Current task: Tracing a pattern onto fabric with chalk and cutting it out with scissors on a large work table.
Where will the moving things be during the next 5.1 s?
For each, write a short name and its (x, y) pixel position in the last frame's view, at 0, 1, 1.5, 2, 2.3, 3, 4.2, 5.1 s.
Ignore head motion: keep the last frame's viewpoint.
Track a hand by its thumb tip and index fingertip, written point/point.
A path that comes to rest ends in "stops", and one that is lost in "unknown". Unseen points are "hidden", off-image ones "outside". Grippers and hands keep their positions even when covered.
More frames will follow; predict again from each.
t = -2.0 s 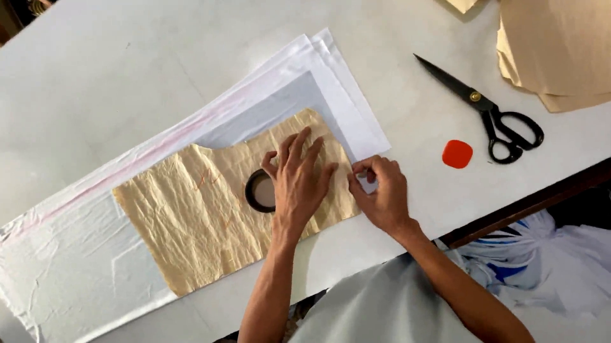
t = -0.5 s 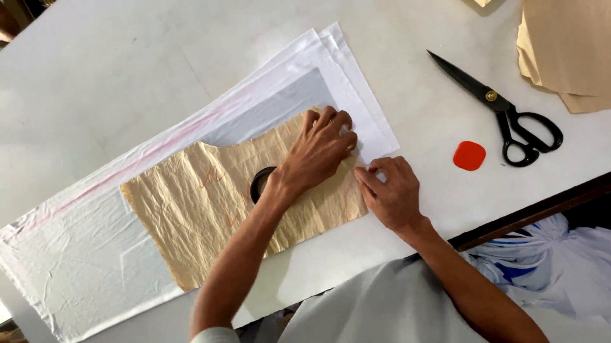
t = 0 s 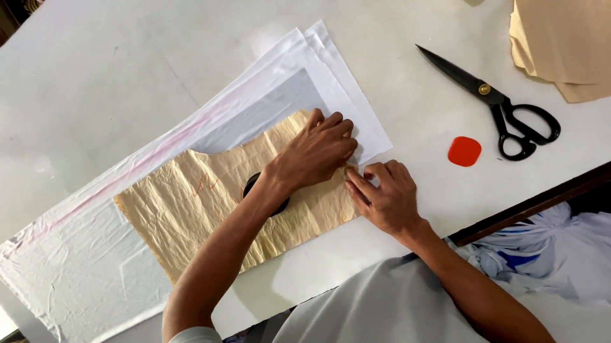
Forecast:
black tailor's scissors: (494, 96) (494, 96) (494, 96) (494, 96) (494, 96) (494, 96) (486, 115) (408, 230)
left hand: (341, 163)/(341, 157) (347, 162)/(355, 159) (348, 157)/(354, 149) (346, 165)/(323, 136) (346, 178)/(325, 135) (348, 167)/(325, 133) (342, 168)/(319, 132) (348, 164)/(319, 130)
right hand: (349, 181)/(348, 172) (353, 181)/(352, 166) (355, 182)/(354, 168) (354, 180)/(352, 169) (354, 179)/(352, 169) (352, 178)/(352, 168) (499, 171)/(512, 114) (430, 270)/(419, 229)

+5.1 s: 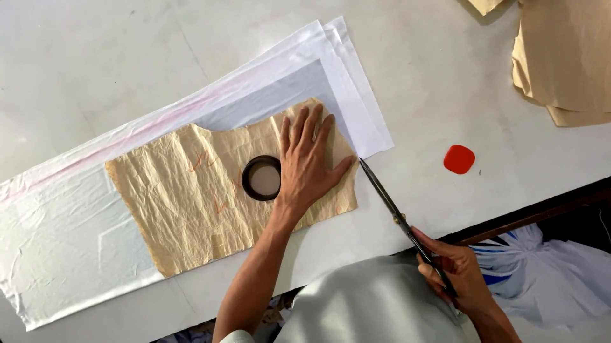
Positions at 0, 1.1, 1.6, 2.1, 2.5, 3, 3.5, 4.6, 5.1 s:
black tailor's scissors: (404, 226) (398, 219) (392, 210) (388, 201) (384, 195) (381, 189) (374, 181) (366, 164) (363, 160)
left hand: (355, 156)/(331, 119) (355, 157)/(329, 116) (354, 157)/(329, 116) (355, 156)/(323, 111) (336, 145)/(322, 110) (341, 147)/(322, 107) stops
right hand: (420, 268)/(413, 228) (410, 261)/(408, 222) (406, 254)/(403, 213) (402, 245)/(400, 205) (398, 241)/(397, 201) (393, 236)/(393, 199) (384, 228)/(385, 191) (378, 213)/(379, 176) (376, 209)/(377, 173)

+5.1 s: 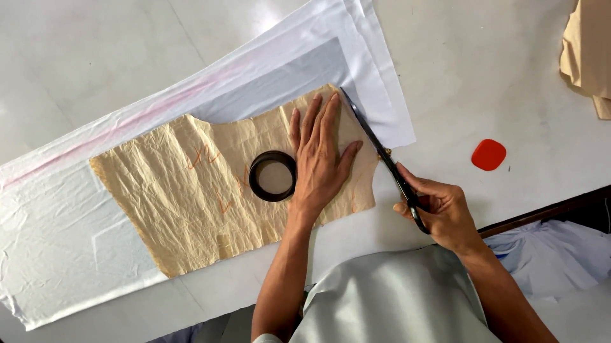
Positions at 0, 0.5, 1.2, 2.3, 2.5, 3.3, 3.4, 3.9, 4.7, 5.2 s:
black tailor's scissors: (388, 160) (384, 152) (390, 151) (448, 31) (448, 31) (437, 35) (436, 35) (426, 41) (396, 52) (382, 60)
left hand: (364, 141)/(337, 96) (363, 142)/(337, 96) (359, 143)/(336, 97) (350, 142)/(339, 98) (349, 143)/(340, 97) (345, 142)/(340, 98) (345, 143)/(339, 98) (345, 141)/(340, 101) (336, 136)/(340, 105) (338, 133)/(340, 109)
right hand: (396, 209)/(397, 170) (396, 202)/(396, 161) (404, 198)/(402, 157) (518, 31)/(450, 20) (518, 31)/(449, 20) (507, 36)/(438, 23) (506, 35)/(440, 22) (494, 44)/(433, 29) (454, 57)/(404, 40) (444, 66)/(391, 48)

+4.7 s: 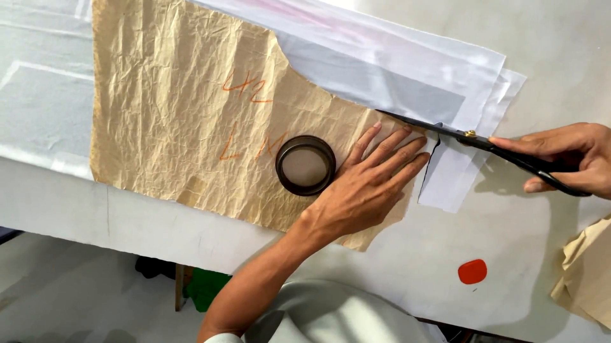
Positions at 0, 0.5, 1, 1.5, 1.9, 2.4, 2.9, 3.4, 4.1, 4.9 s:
black tailor's scissors: (482, 144) (468, 141) (456, 139) (473, 146) (445, 139) (440, 139) (425, 140) (413, 140) (392, 141) (376, 144)
left hand: (392, 177)/(424, 157) (397, 177)/(421, 161) (396, 201)/(417, 181) (313, 108)/(298, 76) (315, 111)/(293, 75) (311, 108)/(287, 68) (298, 100)/(277, 69) (294, 102)/(277, 69) (283, 95)/(275, 70) (281, 93)/(273, 69)
right hand: (523, 189)/(497, 141) (513, 190)/(484, 139) (498, 190)/(472, 138) (515, 193)/(487, 145) (488, 187)/(460, 136) (480, 190)/(453, 136) (463, 192)/(440, 137) (446, 193)/(428, 139) (416, 200)/(407, 142) (392, 202)/(389, 149)

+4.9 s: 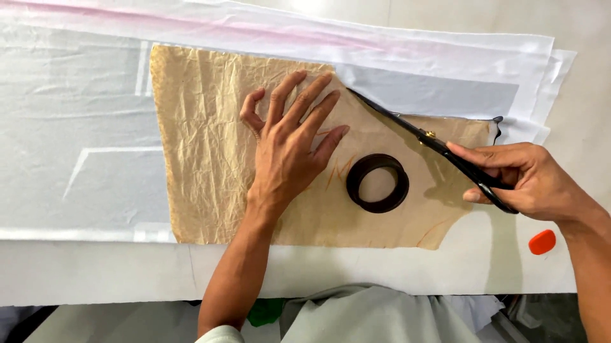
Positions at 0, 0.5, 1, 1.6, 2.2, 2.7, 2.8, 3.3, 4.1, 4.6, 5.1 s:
black tailor's scissors: (434, 144) (423, 150) (414, 153) (402, 154) (389, 151) (380, 143) (378, 140) (370, 125) (440, 123) (562, 247) (554, 194)
white and grey fabric offcut: hidden hidden hidden hidden hidden hidden hidden (487, 88) (487, 88) (542, 88) hidden
left hand: (347, 120)/(337, 100) (347, 119)/(337, 99) (346, 121)/(338, 99) (345, 121)/(337, 100) (344, 119)/(341, 96) (343, 116)/(342, 95) (342, 116)/(343, 97) (338, 116)/(341, 101) (343, 124)/(346, 108) (477, 29)/(483, 32) (243, 319)/(227, 297)
right hand: (466, 197)/(450, 146) (448, 205)/(440, 154) (432, 211)/(428, 159) (415, 212)/(416, 161) (392, 209)/(399, 158) (381, 200)/(389, 151) (377, 198)/(386, 147) (370, 182)/(380, 136) (413, 176)/(439, 135) (536, 283)/(562, 249) (545, 231)/(559, 198)

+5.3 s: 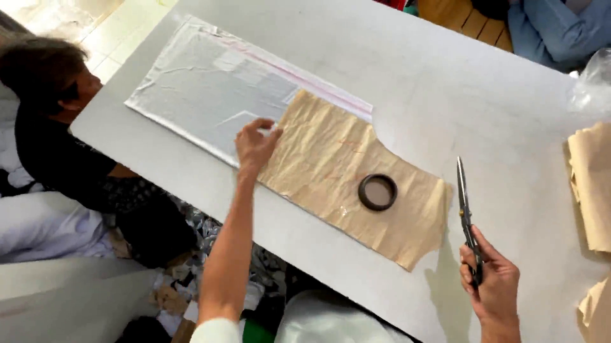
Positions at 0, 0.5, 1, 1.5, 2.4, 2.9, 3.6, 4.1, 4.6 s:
black tailor's scissors: (467, 222) (448, 199) (445, 181) (421, 152) (416, 146) (404, 139) (392, 133) (381, 127) (366, 118)
crinkled brown paper pattern: (347, 175) (350, 178) (342, 197) (356, 202) stops
left hand: (280, 130)/(274, 123) (296, 112)/(292, 109) (307, 214)/(307, 212) (194, 187)/(204, 199) (199, 190)/(204, 204) (200, 190)/(205, 203) stops
right hand: (466, 255)/(473, 227) (452, 229)/(459, 208) (464, 207)/(453, 185) (446, 169)/(426, 154) (438, 163)/(424, 150) (425, 157)/(411, 142) (413, 151)/(401, 137) (401, 145)/(390, 130) (387, 135)/(374, 120)

